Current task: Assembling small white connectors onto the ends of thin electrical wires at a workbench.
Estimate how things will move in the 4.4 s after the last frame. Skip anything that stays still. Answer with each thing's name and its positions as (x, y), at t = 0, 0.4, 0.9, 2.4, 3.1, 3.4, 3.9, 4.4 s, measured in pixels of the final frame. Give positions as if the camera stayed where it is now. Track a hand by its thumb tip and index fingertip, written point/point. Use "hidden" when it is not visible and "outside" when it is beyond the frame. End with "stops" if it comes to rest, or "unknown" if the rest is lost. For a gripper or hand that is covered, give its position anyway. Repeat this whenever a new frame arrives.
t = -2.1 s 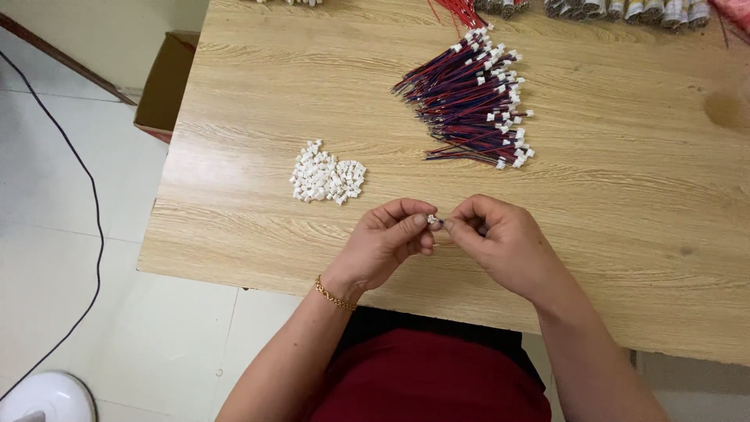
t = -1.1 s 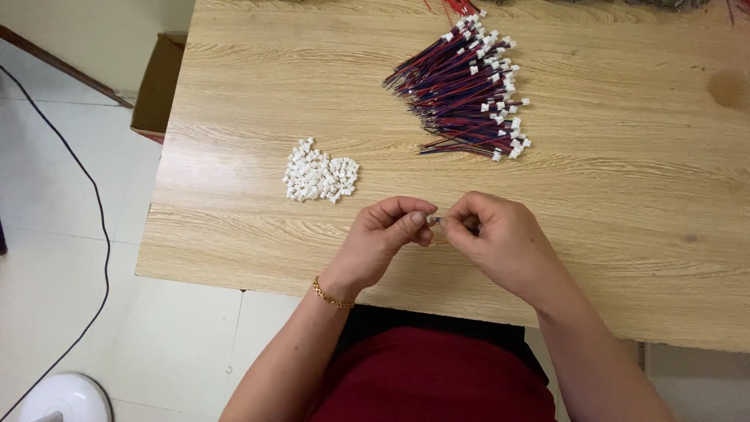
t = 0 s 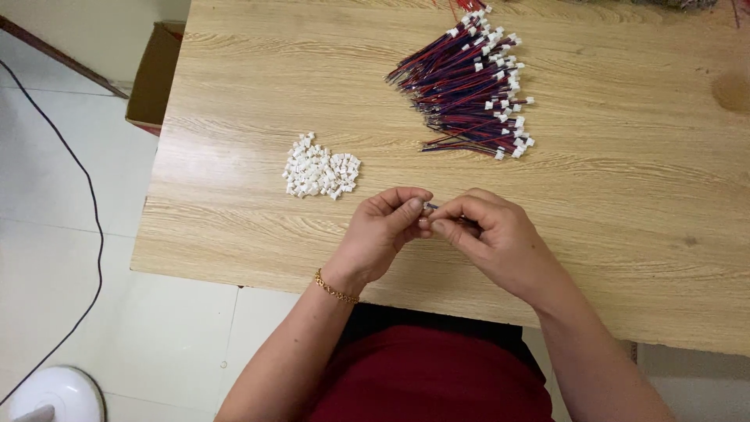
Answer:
small white connector: (425, 207) (426, 209) (427, 211) hidden (407, 211) stops
red, blue and black wire with white plug: hidden hidden hidden (465, 148) (466, 198) (444, 210) (448, 205) (437, 207)
left hand: (421, 201)/(428, 197) (420, 201)/(427, 197) (422, 207)/(428, 201) (440, 181)/(432, 130) (408, 204)/(413, 204) (433, 211)/(433, 214) (403, 189)/(417, 188) (423, 202)/(424, 202)
right hand: (434, 219)/(433, 220) (440, 215)/(445, 217) (439, 214)/(443, 220) (504, 150)/(501, 139) (525, 198)/(527, 187) (453, 212)/(446, 201) (450, 211)/(450, 212) (444, 213)/(442, 212)

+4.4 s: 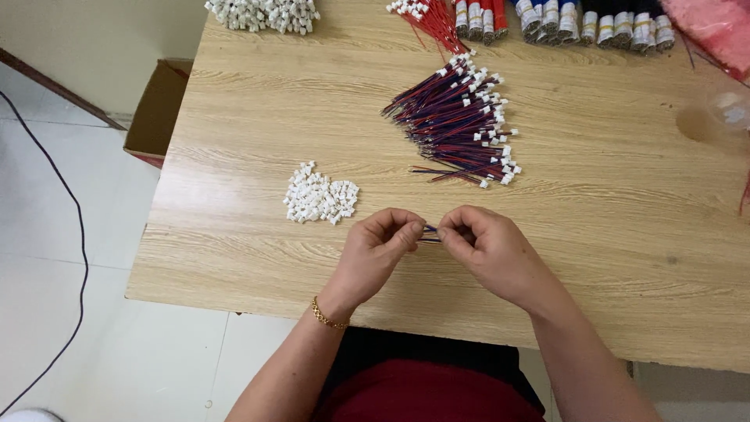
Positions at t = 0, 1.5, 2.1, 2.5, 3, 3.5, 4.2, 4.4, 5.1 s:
red, blue and black wire with white plug: (435, 230) (429, 244) (428, 243) (440, 231) (442, 231) (444, 232) (437, 226) stops
left hand: (421, 225)/(422, 225) (338, 219)/(333, 217) (366, 234)/(377, 219) (415, 231)/(418, 219) (418, 235)/(423, 225) (422, 241)/(423, 232) (415, 222)/(419, 215) stops
right hand: (442, 235)/(440, 234) (431, 253)/(431, 252) (428, 251)/(430, 252) (441, 240)/(442, 241) (442, 242)/(444, 248) (443, 237)/(445, 246) (435, 233)/(432, 233) (431, 236)/(429, 231) (437, 227)/(443, 232)

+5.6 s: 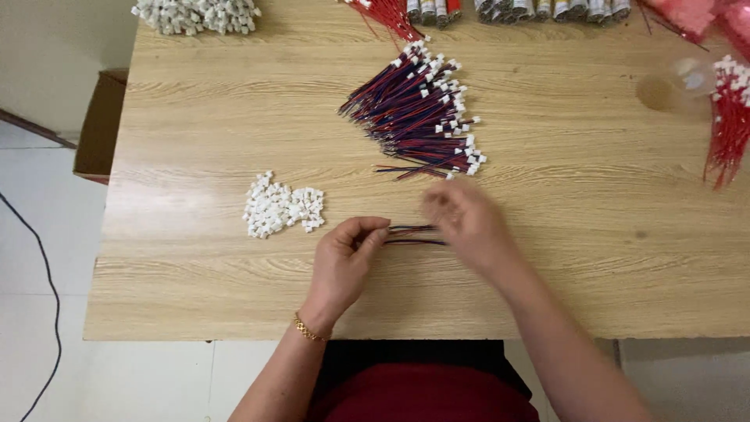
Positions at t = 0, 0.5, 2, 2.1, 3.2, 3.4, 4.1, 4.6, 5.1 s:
red, blue and black wire with white plug: hidden hidden (392, 229) (403, 218) (408, 229) (414, 215) (415, 220) (405, 222) (402, 229)
small white connector: hidden hidden hidden hidden hidden hidden hidden (366, 210) (386, 222)
left hand: (383, 231)/(385, 221) (378, 236)/(379, 225) (387, 231)/(387, 232) (372, 219)/(375, 199) (380, 228)/(369, 209) (328, 198)/(313, 181) (321, 202)/(317, 203) (359, 210)/(362, 197) (375, 215)/(385, 209)
right hand: (431, 209)/(428, 197) (468, 165)/(463, 151) (397, 231)/(392, 226) (407, 224)/(403, 223) (409, 230)/(408, 228) (416, 220)/(414, 221) (416, 226)/(414, 223) (405, 228)/(402, 227) (400, 234)/(403, 235)

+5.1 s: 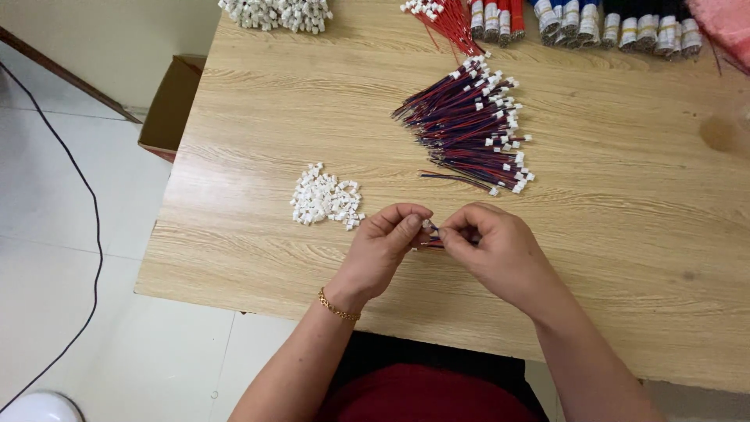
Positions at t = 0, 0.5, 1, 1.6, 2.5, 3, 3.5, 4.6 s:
left hand: (417, 216)/(427, 212) (420, 219)/(429, 215) (423, 223)/(431, 216) (426, 222)/(432, 214) (429, 224)/(436, 215) (428, 224)/(434, 217) (425, 225)/(431, 218) (432, 223)/(435, 213)

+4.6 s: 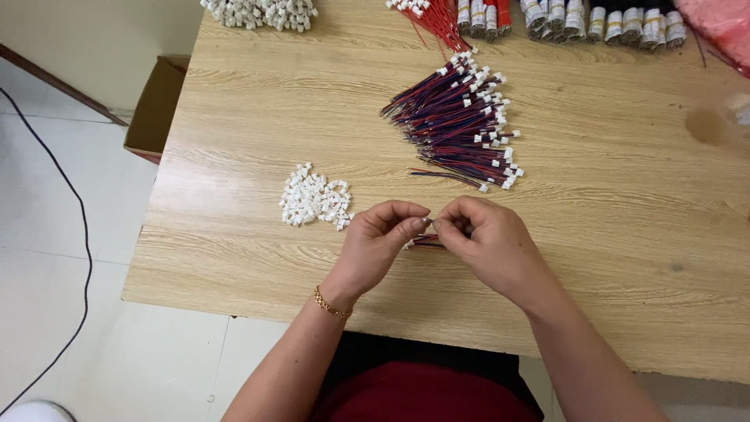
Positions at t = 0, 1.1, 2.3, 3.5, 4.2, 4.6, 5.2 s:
red, blue and black wire with white plug: (438, 223) (432, 215) (437, 219) (439, 218) (453, 231) hidden hidden
red, blue and black wire with white plug: (448, 176) (448, 176) (448, 176) (448, 176) (449, 190) (463, 220) (424, 246)
left hand: (421, 221)/(424, 212) (412, 212)/(415, 205) (415, 218)/(418, 211) (413, 220)/(415, 213) (423, 210)/(423, 180) (462, 224)/(468, 209) (373, 249)/(373, 256)
right hand: (439, 228)/(440, 230) (426, 222)/(422, 216) (436, 218)/(442, 223) (440, 216)/(441, 212) (477, 204)/(478, 199) (465, 228)/(463, 215) (470, 229)/(472, 230)

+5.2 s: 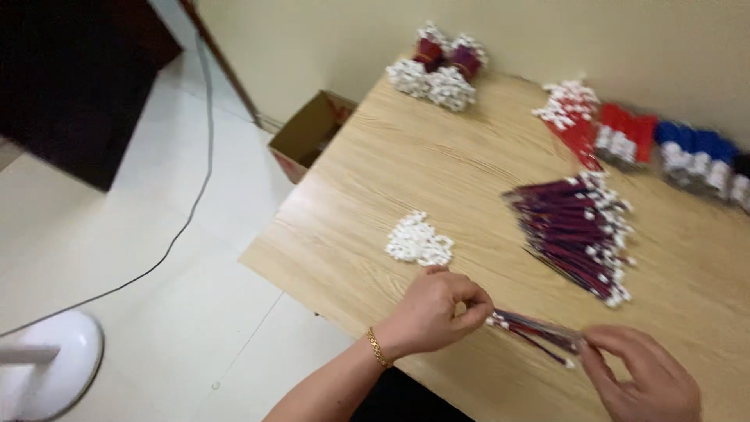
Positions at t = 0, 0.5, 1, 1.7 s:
red, blue and black wire with white plug: (537, 326) (540, 344) (540, 348) (529, 333)
left hand: (489, 306)/(485, 312) (521, 339)/(506, 343) (519, 340)/(523, 343) (511, 325)/(512, 332)
right hand: (585, 332)/(587, 334) (548, 341)/(548, 332) (549, 369)/(543, 375) (537, 343)/(527, 346)

